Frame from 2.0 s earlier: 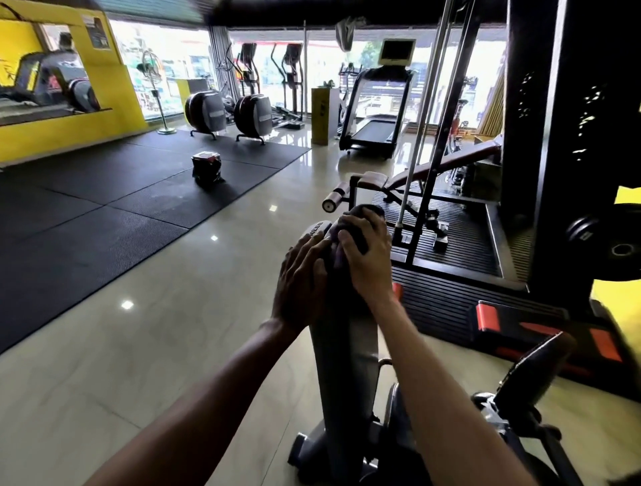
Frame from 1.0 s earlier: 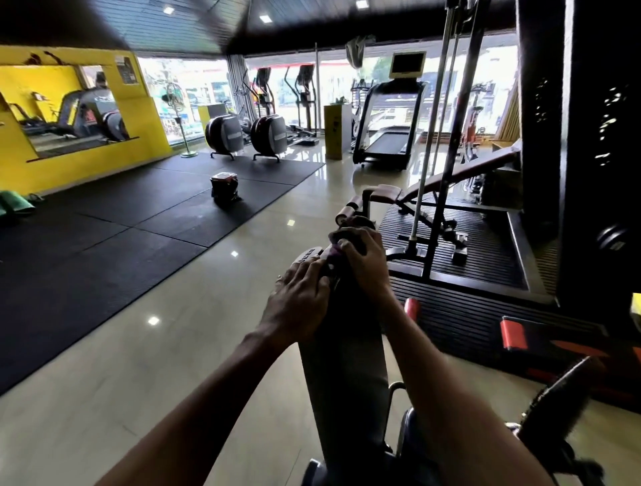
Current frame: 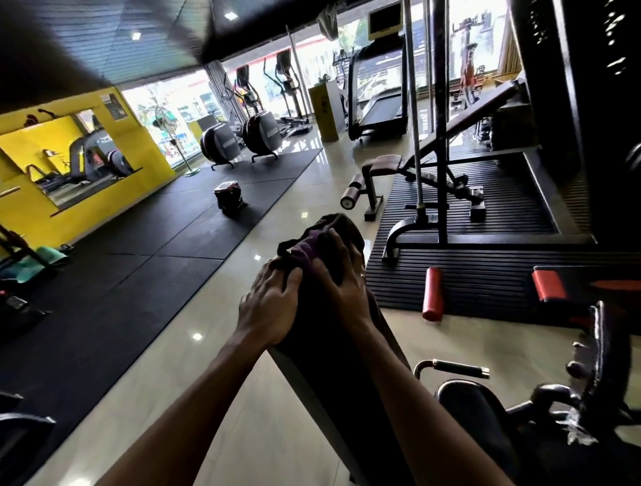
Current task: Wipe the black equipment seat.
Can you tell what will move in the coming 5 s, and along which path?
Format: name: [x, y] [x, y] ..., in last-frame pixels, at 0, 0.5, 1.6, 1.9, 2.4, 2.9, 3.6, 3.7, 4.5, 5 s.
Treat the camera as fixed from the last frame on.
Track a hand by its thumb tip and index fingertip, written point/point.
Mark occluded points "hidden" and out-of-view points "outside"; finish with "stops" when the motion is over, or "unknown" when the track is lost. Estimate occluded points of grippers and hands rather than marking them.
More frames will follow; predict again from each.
purple and dark gray cleaning cloth: [320, 246] [339, 255] [333, 313] [349, 350] [336, 384] [308, 353] [321, 362] [345, 356] [364, 270] [374, 292]
left hand: [293, 267]/[289, 249] [293, 268]/[296, 248] [290, 288]/[297, 260] [286, 292]/[299, 259] [287, 292]/[301, 259] [291, 288]/[302, 259] [290, 292]/[302, 259] [293, 294]/[301, 260] [322, 299]/[310, 258] [322, 300]/[311, 259]
right hand: [317, 268]/[332, 237] [328, 261]/[332, 244] [311, 321]/[318, 295] [336, 353]/[346, 339] [327, 378]/[337, 356] [274, 365]/[319, 338] [308, 376]/[334, 342] [327, 366]/[346, 337] [351, 272]/[352, 260] [361, 285]/[364, 271]

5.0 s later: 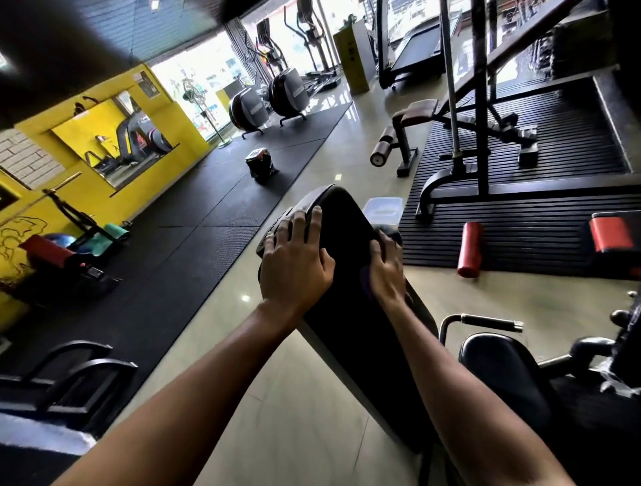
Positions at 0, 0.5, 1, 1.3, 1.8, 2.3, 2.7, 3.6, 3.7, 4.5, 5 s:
purple and dark gray cleaning cloth: [383, 246] [398, 260] [394, 261] [370, 217] [377, 225] [396, 258] [394, 307] [360, 305] [356, 333] [369, 355] [372, 368]
left hand: [322, 253]/[311, 213] [322, 253]/[313, 210] [328, 247]/[315, 209] [326, 246]/[313, 210] [326, 247]/[314, 210] [329, 250]/[317, 209] [330, 284]/[332, 256] [338, 312]/[337, 277] stops
right hand: [369, 239]/[373, 225] [382, 260]/[386, 251] [372, 269]/[381, 252] [354, 206]/[356, 202] [372, 211]/[367, 218] [387, 252]/[388, 249] [377, 313]/[386, 299] [345, 323]/[357, 296] [342, 352]/[354, 323] [337, 380]/[371, 345] [337, 381]/[379, 355]

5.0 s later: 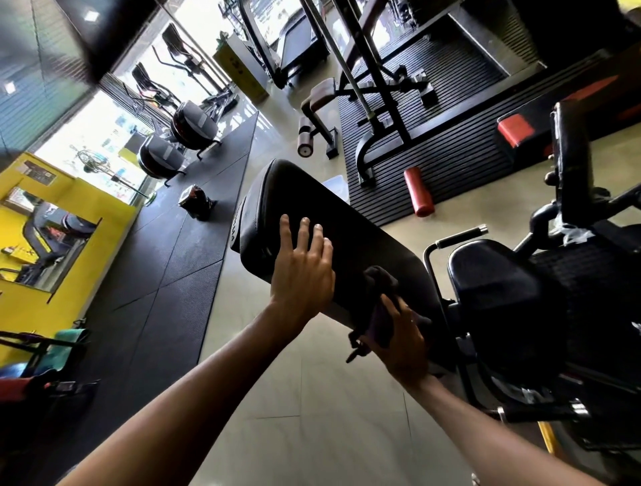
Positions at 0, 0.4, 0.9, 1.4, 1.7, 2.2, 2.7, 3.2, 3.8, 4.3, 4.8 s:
purple and dark gray cleaning cloth: [383, 306] [359, 277] [383, 264] [388, 247] [370, 251] [388, 234] [395, 235] [397, 237] [382, 226] [399, 242] [425, 282]
left hand: [332, 261]/[319, 236] [336, 261]/[322, 238] [332, 262]/[323, 239] [330, 261]/[323, 238] [337, 259]/[329, 233] [370, 255]/[364, 229] [379, 257]/[371, 227] [381, 258]/[372, 226] [382, 257]/[374, 228] [381, 259]/[375, 233] [390, 276]/[385, 250]
right hand: [358, 333]/[383, 292] [352, 289]/[356, 260] [377, 278]/[375, 244] [377, 245]/[388, 238] [356, 263]/[364, 240] [375, 240]/[383, 232] [387, 233]/[395, 231] [384, 233]/[391, 233] [374, 218]/[374, 228] [390, 236]/[392, 236] [413, 277]/[421, 280]

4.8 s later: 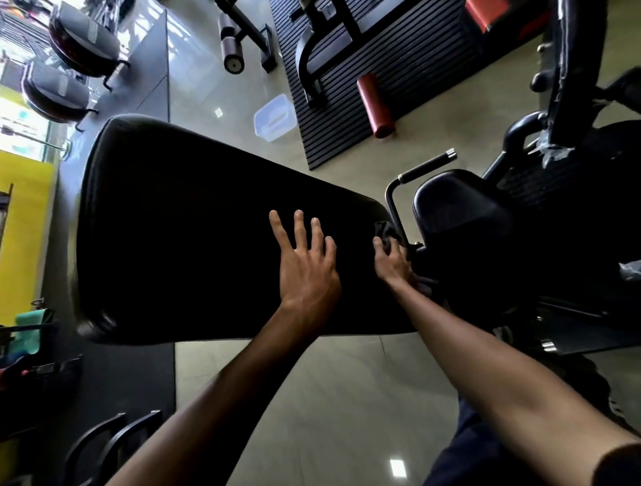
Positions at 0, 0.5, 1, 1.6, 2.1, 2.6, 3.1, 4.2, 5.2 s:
purple and dark gray cleaning cloth: [389, 240] [407, 272] [412, 304] [412, 300] [400, 245] [409, 256] [397, 245] [384, 225] [366, 198]
left hand: [342, 262]/[332, 224] [359, 266]/[349, 233] [369, 251]/[364, 225] [369, 244]/[365, 222] [370, 242]/[365, 220] [369, 241]/[365, 218] [358, 211]/[349, 188] [359, 205]/[346, 184] [359, 203]/[346, 183]
right hand: [374, 239]/[384, 237] [400, 272]/[405, 271] [406, 303]/[416, 295] [406, 298]/[416, 289] [390, 246]/[394, 242] [401, 248]/[407, 246] [394, 254]/[399, 242] [385, 238]/[384, 223] [367, 193]/[363, 194]

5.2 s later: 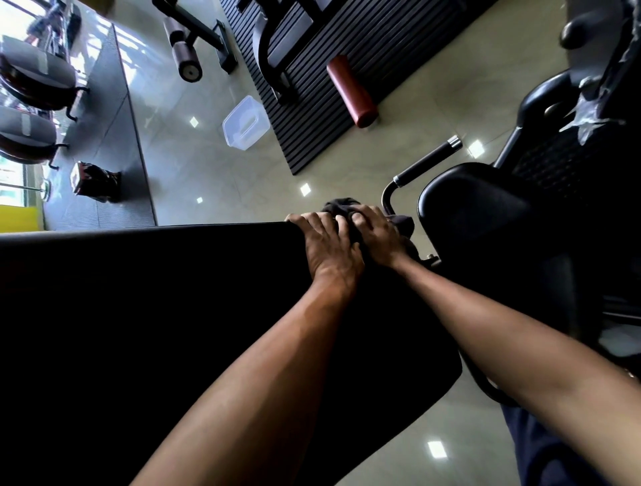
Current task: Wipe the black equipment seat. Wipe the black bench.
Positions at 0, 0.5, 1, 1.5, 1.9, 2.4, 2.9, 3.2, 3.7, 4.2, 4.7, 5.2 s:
purple and dark gray cleaning cloth: [361, 220] [380, 239] [405, 251] [450, 277] [538, 370] outside outside outside outside outside outside outside
left hand: [353, 237]/[332, 212] [351, 233]/[332, 212] [355, 236]/[338, 215] [427, 310]/[411, 281] [520, 427]/[496, 395] outside outside outside outside outside outside outside
right hand: [361, 215]/[356, 214] [376, 260]/[369, 240] [396, 268]/[404, 250] [464, 309]/[445, 267] [574, 408]/[521, 348] outside outside outside outside outside outside outside

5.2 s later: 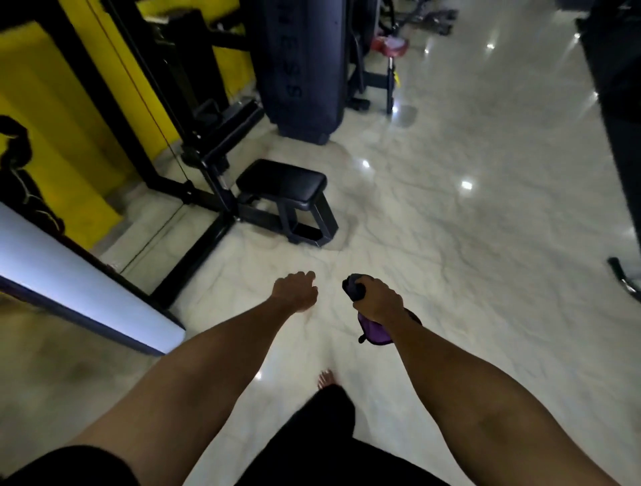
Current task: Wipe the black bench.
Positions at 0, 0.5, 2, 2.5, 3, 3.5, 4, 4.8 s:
purple and dark gray cleaning cloth: [369, 311] [290, 157] [251, 176] [263, 171] [267, 166] stops
left hand: [313, 281]/[310, 272] [232, 153]/[229, 153] [237, 175]/[236, 178] [244, 183]/[244, 186] [242, 177]/[241, 179] [242, 175]/[241, 180] [250, 170]/[247, 172] [257, 177]/[247, 171]
right hand: [356, 301]/[354, 282] [278, 152]/[277, 135] [244, 175]/[245, 171] [255, 165]/[254, 163] [246, 165]/[248, 166] [253, 165]/[253, 161] [261, 165]/[263, 157] [256, 162]/[263, 158]

